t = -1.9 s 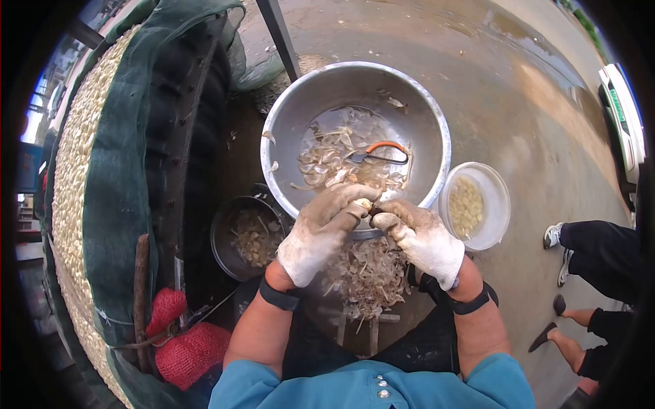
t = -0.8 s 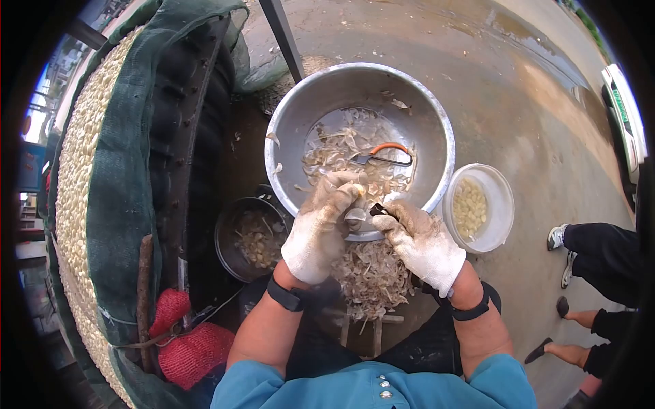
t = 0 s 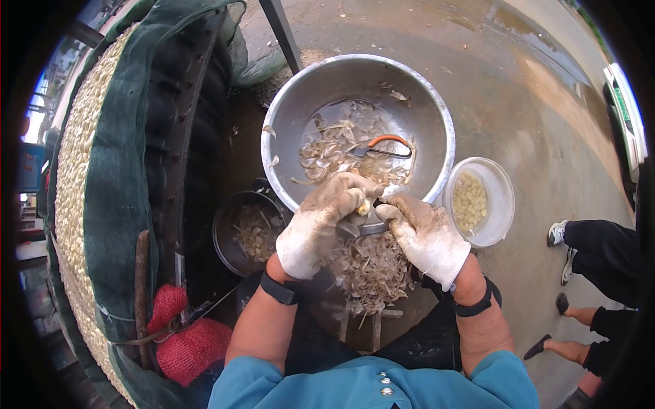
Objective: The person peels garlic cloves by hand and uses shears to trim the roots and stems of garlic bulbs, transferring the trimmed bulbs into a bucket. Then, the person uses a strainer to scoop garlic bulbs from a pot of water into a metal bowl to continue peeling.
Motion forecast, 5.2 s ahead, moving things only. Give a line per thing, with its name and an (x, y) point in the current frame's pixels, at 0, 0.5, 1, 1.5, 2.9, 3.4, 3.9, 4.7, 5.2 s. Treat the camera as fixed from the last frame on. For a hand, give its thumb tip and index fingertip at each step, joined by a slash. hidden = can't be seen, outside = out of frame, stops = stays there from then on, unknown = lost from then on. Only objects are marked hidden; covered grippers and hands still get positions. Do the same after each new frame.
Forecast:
orange-handled shears: (379, 147) (379, 147) (379, 147) (379, 147) (379, 147) (379, 147) (379, 147) (373, 147) (373, 163)
small black peeling tool: (380, 203) (401, 197) (405, 188) (400, 189) (416, 208) (497, 167) (511, 165) (429, 164) (385, 166)
garlic clove: (363, 207) (370, 200) (381, 194) (380, 195) (401, 191) hidden hidden hidden hidden
left hand: (353, 194)/(369, 197) (359, 191)/(374, 191) (362, 195)/(375, 193) (366, 202)/(372, 187) (364, 208)/(374, 215) (398, 286)/(403, 278) (398, 283)/(391, 274) (387, 281)/(385, 273) (373, 280)/(378, 272)
right hand: (391, 217)/(384, 202) (378, 215)/(385, 190) (384, 201)/(385, 190) (381, 205)/(387, 185) (413, 180)/(399, 186) (487, 168)/(485, 171) (505, 166)/(500, 174) (398, 161)/(397, 155) (397, 174)/(399, 165)

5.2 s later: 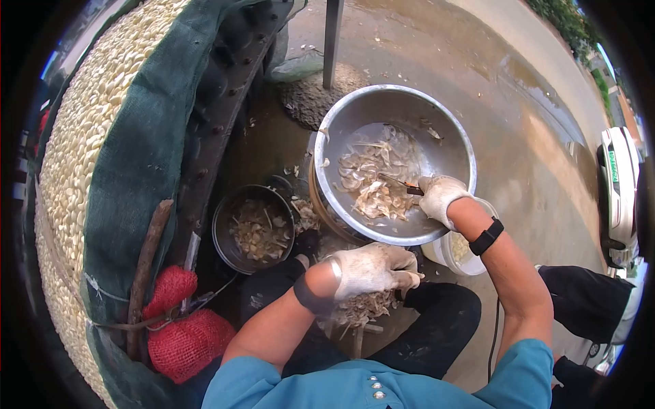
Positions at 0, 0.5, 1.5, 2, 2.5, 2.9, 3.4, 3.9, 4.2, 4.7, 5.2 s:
orange-handled shears: (406, 186) (415, 158) (418, 194) (405, 193) (426, 216) (438, 198) (424, 218) (431, 226) (445, 255) (447, 202) (430, 218)
small black peeling tool: (416, 190) (423, 161) (438, 200) (414, 197) (436, 217) (450, 201) (430, 220) (446, 220) (472, 248) (459, 205) (434, 226)
left hand: (413, 283)/(411, 278) (411, 277)/(409, 274) (422, 268)/(424, 267) (421, 271)/(424, 268) (423, 274)/(426, 271) (417, 258)/(421, 258) (352, 180)/(362, 181) (330, 170)/(343, 168) (337, 172)/(347, 169) (347, 172)/(354, 175) (344, 172)/(351, 174)
right hand: (426, 199)/(426, 192) (428, 167)/(432, 165) (443, 209)/(445, 201) (430, 200)/(424, 194) (454, 214)/(444, 210) (467, 204)/(462, 201) (449, 220)/(440, 214) (452, 229)/(447, 221) (482, 257)/(463, 242) (470, 211)/(474, 208) (456, 230)/(450, 225)

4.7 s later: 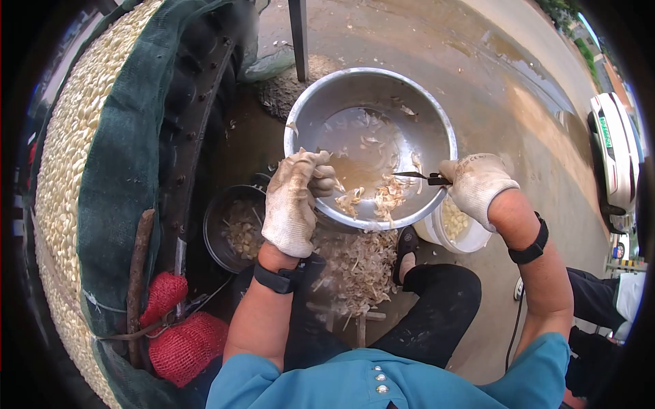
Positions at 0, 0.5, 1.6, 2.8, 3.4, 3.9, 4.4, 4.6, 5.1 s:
orange-handled shears: (425, 178) (408, 197) (422, 204) (376, 195) (399, 220) (407, 260) (421, 249) (429, 271) (445, 255)
small black peeling tool: (438, 180) (413, 204) (452, 205) (386, 197) (423, 221) (441, 261) (448, 253) (460, 267) (483, 254)
left hand: (309, 159)/(319, 161) (306, 159)/(315, 161) (308, 160)/(319, 161) (330, 164)/(340, 162) (309, 158)/(319, 155) (360, 194)/(360, 174) (384, 259)/(387, 254) (390, 288)/(391, 278) (392, 240)/(390, 223)
right hand: (450, 185)/(454, 181) (437, 207)/(431, 202) (457, 215)/(450, 206) (409, 200)/(405, 195) (435, 230)/(424, 218) (437, 274)/(440, 264) (443, 266)/(449, 263) (449, 280)/(453, 278) (472, 266)/(472, 269)

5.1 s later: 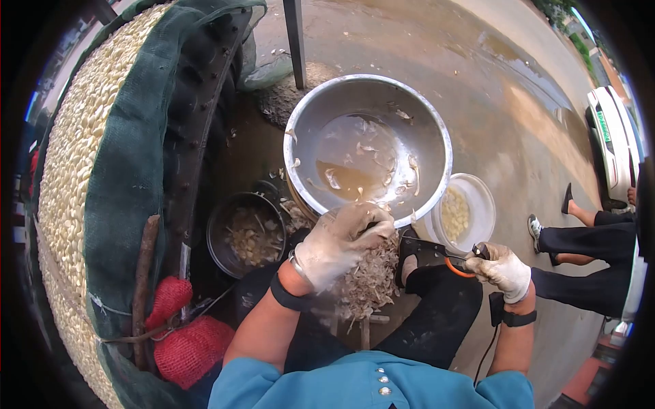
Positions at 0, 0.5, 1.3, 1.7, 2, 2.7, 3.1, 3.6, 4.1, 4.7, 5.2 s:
large metal bowl: (367, 152) (367, 152) (370, 146) (372, 148) (430, 105) (486, 135) (469, 63) (475, 106) (431, 97) (359, 140) (361, 142)
orange-handled shears: (443, 254) (469, 228) (321, 185) (281, 178) (273, 175) (305, 143) (306, 121) (298, 133) (287, 156) (253, 174) (263, 180)
small black peeling tool: (481, 252) (501, 240) (439, 213) hidden hidden hidden hidden hidden hidden hidden hidden
left hand: (388, 240)/(386, 223) (405, 275)/(419, 246) (321, 170)/(356, 171) (271, 162)/(307, 152) (258, 158)/(288, 147) (310, 131)/(330, 135) (309, 111)/(328, 116) (297, 123)/(316, 123) (284, 135)/(305, 137) (257, 157)/(270, 152) (270, 181)/(286, 173)
right hand: (470, 263)/(470, 267) (488, 249)/(483, 248) (432, 174)/(427, 188) (436, 170)/(435, 177) (490, 145)/(491, 153) (521, 161)/(520, 166) (503, 81)/(503, 87) (516, 127)/(516, 134) (479, 142)/(479, 146) (427, 162)/(426, 166) (444, 175)/(438, 185)

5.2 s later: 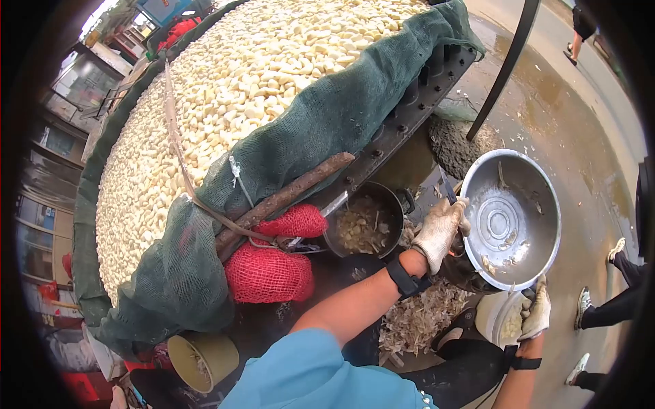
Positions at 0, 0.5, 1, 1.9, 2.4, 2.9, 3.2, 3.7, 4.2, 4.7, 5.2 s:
orange-handled shears: (451, 198) (432, 282) (451, 346) (461, 391) (444, 382) (458, 382) hidden hidden hidden hidden hidden
left hand: (459, 203)/(468, 206) (443, 279)/(453, 277) (452, 342)/(460, 339) (453, 335)/(451, 332) (453, 337)/(444, 333) (461, 338)/(452, 332) (413, 335)/(419, 323) (267, 330)/(274, 329) (241, 344)/(246, 342) (222, 362)/(226, 358) (207, 372)/(211, 367)
right hand: (543, 279)/(535, 283) (475, 316)/(468, 320) (436, 354)/(440, 340) (460, 387)/(459, 389) (448, 380)/(443, 383) (447, 375)/(444, 375) (483, 356)/(481, 353) (482, 311)/(491, 298) (427, 287)/(432, 276) (354, 280)/(363, 265) (228, 293)/(224, 268)

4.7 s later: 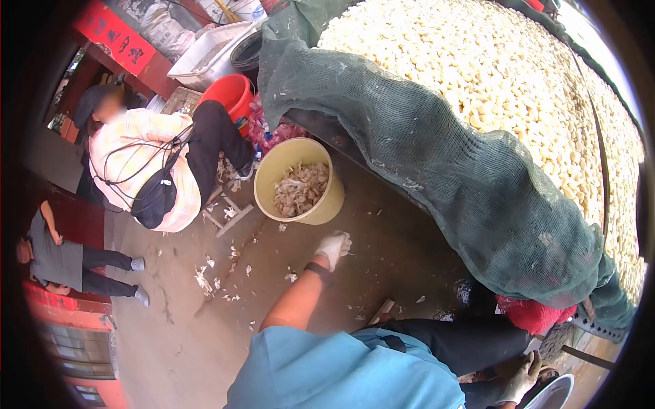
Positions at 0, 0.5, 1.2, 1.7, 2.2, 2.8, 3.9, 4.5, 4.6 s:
yellow-handled strainer: hidden hidden (237, 60) (237, 60) (237, 60) (237, 60) (237, 60) (253, 147) (273, 146)
left hand: (344, 234)/(349, 235) (315, 219)/(322, 219) (294, 209)/(305, 209) (299, 202)/(311, 203) (297, 196)/(309, 196) (295, 193)/(305, 192) (264, 160)/(248, 142) (254, 173)/(252, 171) (254, 178)/(252, 178)
right hand: (530, 356)/(534, 352) (567, 324)/(577, 310) (564, 255)/(578, 238) (552, 260)/(565, 241) (552, 261)/(565, 241) (551, 260)/(565, 241) stops

